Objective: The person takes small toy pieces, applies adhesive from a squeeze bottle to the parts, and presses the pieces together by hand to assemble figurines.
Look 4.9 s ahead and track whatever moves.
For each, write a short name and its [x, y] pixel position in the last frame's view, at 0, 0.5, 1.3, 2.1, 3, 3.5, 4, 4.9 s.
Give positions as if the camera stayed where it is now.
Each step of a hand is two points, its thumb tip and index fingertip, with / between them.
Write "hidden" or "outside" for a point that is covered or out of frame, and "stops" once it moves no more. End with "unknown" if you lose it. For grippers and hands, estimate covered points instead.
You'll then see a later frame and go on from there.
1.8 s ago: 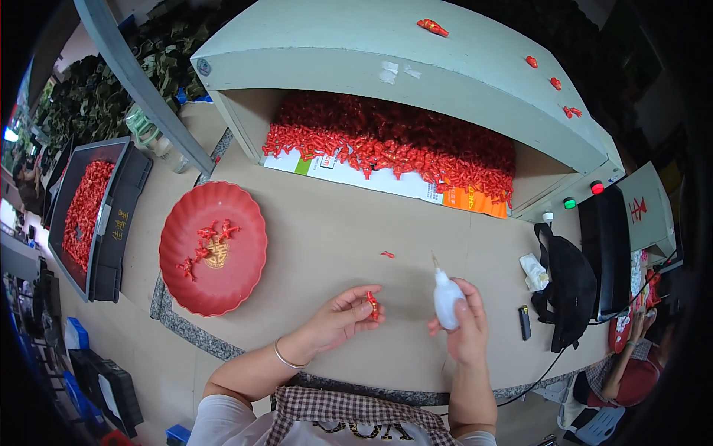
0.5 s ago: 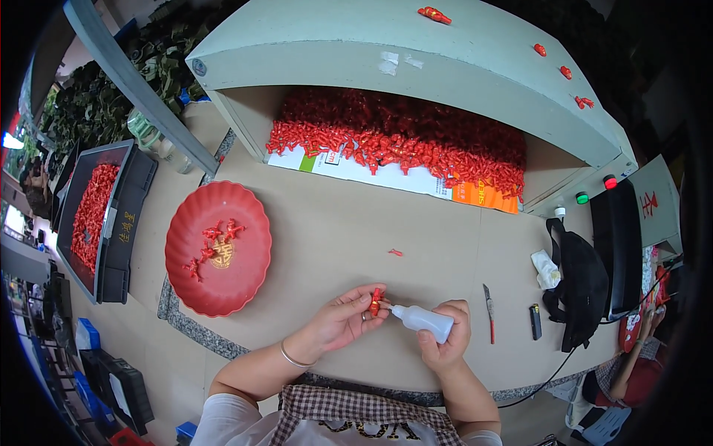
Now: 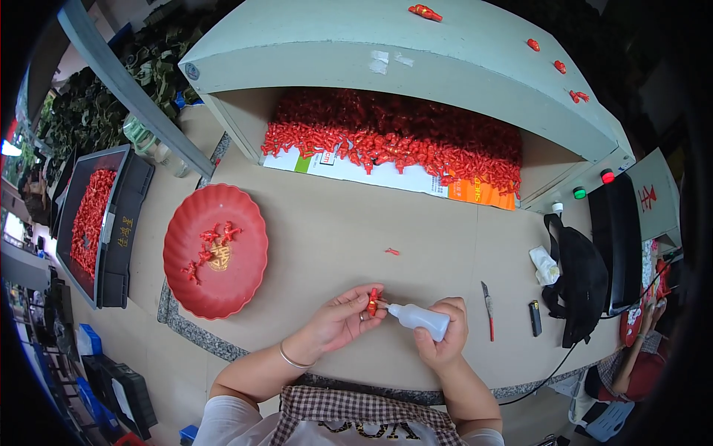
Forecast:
translucent glue squeeze bottle: [421, 319] [423, 320] [422, 320] [422, 321] [424, 322] [421, 321] [420, 322] [520, 282]
right hand: [411, 326]/[433, 308] [411, 326]/[434, 308] [410, 327]/[433, 309] [410, 327]/[434, 310] [415, 328]/[434, 312] [406, 329]/[430, 312] [405, 328]/[429, 312] [512, 285]/[527, 275]

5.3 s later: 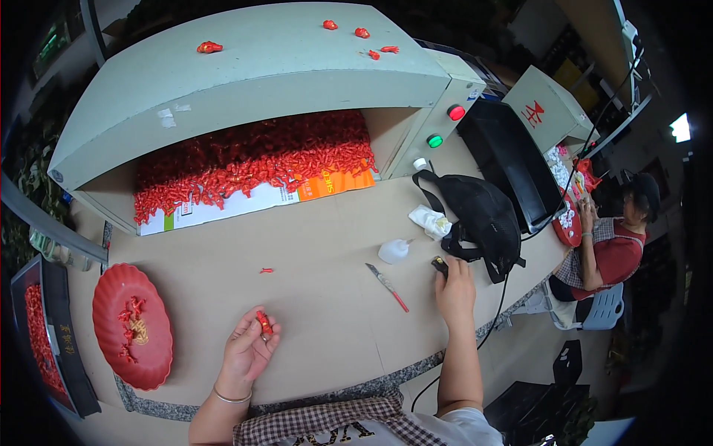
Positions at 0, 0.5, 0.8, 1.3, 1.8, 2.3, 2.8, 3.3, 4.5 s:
small red toy limb: [266, 270] [266, 270] [266, 270] [266, 270] [266, 270] [266, 270] [267, 270] [291, 309] [284, 329]
black lighter: [441, 266] [435, 250] [425, 247] [419, 247] [419, 245] [430, 263] [426, 281] stops
right hand: [444, 275]/[448, 257] [442, 244]/[434, 245] [437, 237]/[429, 249] [430, 239]/[425, 248] [430, 237]/[425, 250] [425, 266]/[433, 258] [287, 274]/[278, 264] [302, 313]/[297, 308] [289, 329]/[287, 325]

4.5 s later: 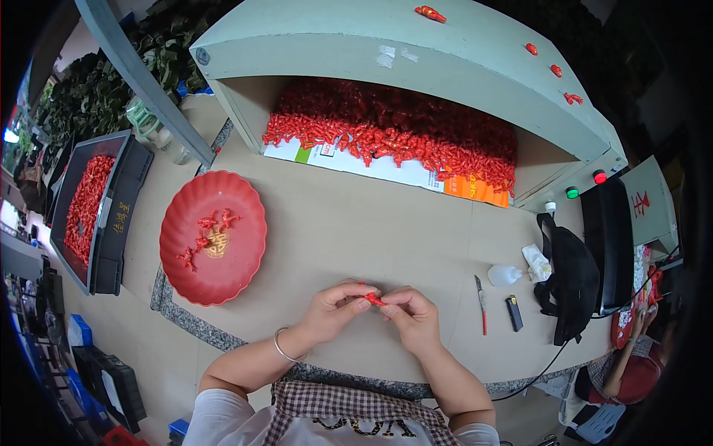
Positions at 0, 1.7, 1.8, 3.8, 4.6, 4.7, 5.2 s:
left hand: [365, 303]/[375, 291] [366, 305]/[375, 295] [366, 305]/[376, 294] [367, 300]/[374, 290] [366, 300]/[373, 288] [366, 300]/[373, 288] [363, 295]/[376, 273]
right hand: [383, 306]/[383, 301] [380, 311]/[382, 308] [380, 311]/[382, 308] [377, 307]/[383, 303] [376, 305]/[383, 300] [376, 305]/[382, 301] [394, 298]/[395, 284]

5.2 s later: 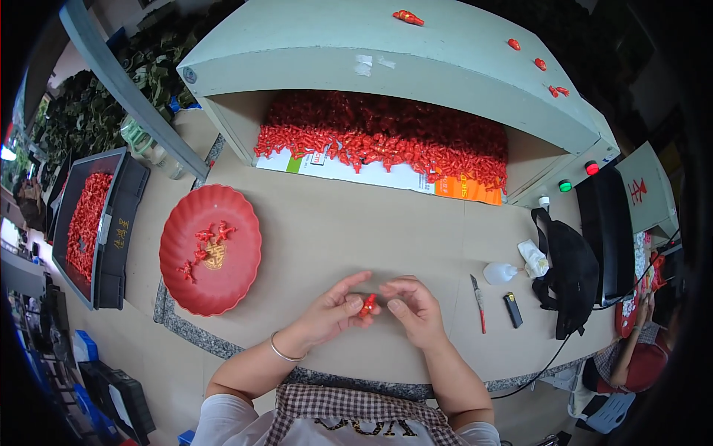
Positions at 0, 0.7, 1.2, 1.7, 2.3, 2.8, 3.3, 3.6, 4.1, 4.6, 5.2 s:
red toy figurine body: [368, 306] [373, 303] [377, 301] [375, 304] [377, 307] [379, 319] [378, 321] [376, 320] [374, 310] [356, 286] [325, 267]
left hand: [357, 300]/[370, 277] [360, 299]/[369, 293] [368, 304]/[375, 293] [370, 315]/[372, 299] [370, 315]/[374, 303] [370, 318]/[381, 311] [368, 319]/[379, 312] [369, 318]/[378, 312] [366, 310]/[376, 304] [347, 294]/[351, 280] [317, 276]/[321, 262]
right hand: [389, 301]/[388, 287] [438, 293]/[441, 278] [394, 305]/[391, 297] unknown

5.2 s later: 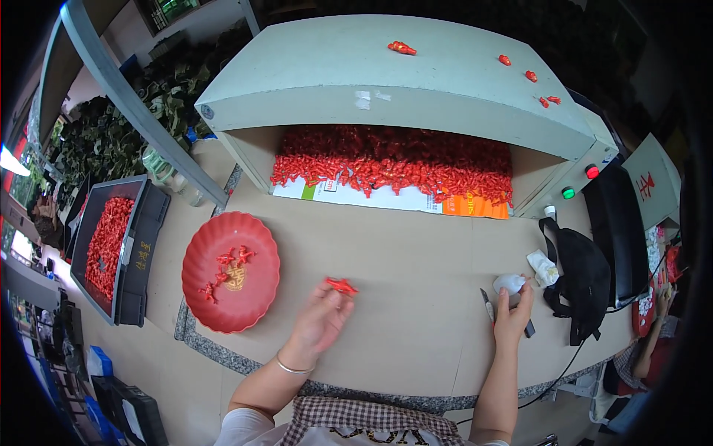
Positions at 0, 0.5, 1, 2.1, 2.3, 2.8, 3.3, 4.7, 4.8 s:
translucent glue squeeze bottle: [509, 285] [514, 287] [514, 288] [438, 310] [433, 316] [424, 324] stops
red toy figurine body: [341, 287] [226, 279] stops
left hand: [334, 294]/[336, 281] [366, 251]/[366, 237] [392, 192]/[387, 185] [371, 310]/[382, 296] [369, 311]/[380, 293] stops
right hand: [506, 291]/[523, 277] [505, 292]/[519, 286] [503, 292]/[517, 286] [444, 317]/[445, 300] [435, 325]/[442, 306] [420, 333]/[437, 316] stops

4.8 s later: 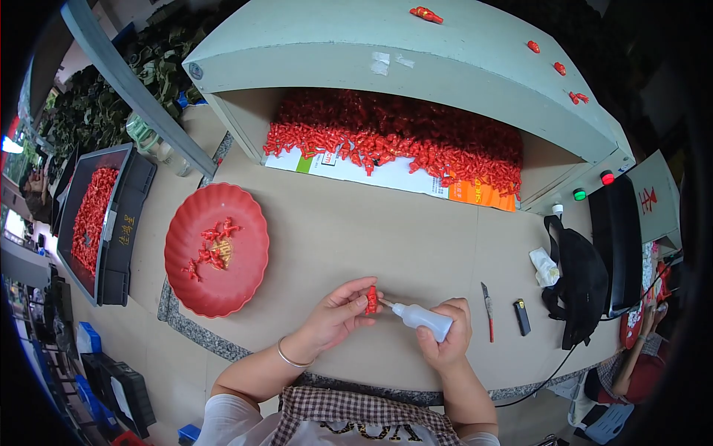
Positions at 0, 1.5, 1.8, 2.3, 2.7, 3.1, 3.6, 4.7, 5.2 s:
translucent glue squeeze bottle: [424, 320] hidden [525, 277] stops
small red toy limb: hidden hidden hidden [419, 294] [393, 306] [388, 312] [392, 312] [387, 318] [385, 314]
left hand: [360, 299]/[373, 279] [362, 300]/[373, 280] [363, 300]/[374, 281] [369, 304]/[378, 284] [375, 309]/[382, 293] [375, 310]/[382, 299] [380, 310]/[386, 299] [376, 314]/[381, 303] [371, 313]/[376, 301]
right hand: [414, 325]/[436, 309] [502, 235]/[507, 229] [470, 186]/[475, 179] [421, 297]/[421, 289] [399, 314]/[400, 308] [395, 316]/[396, 311] [395, 315]/[399, 309] [383, 321]/[390, 312] [381, 319]/[388, 309]

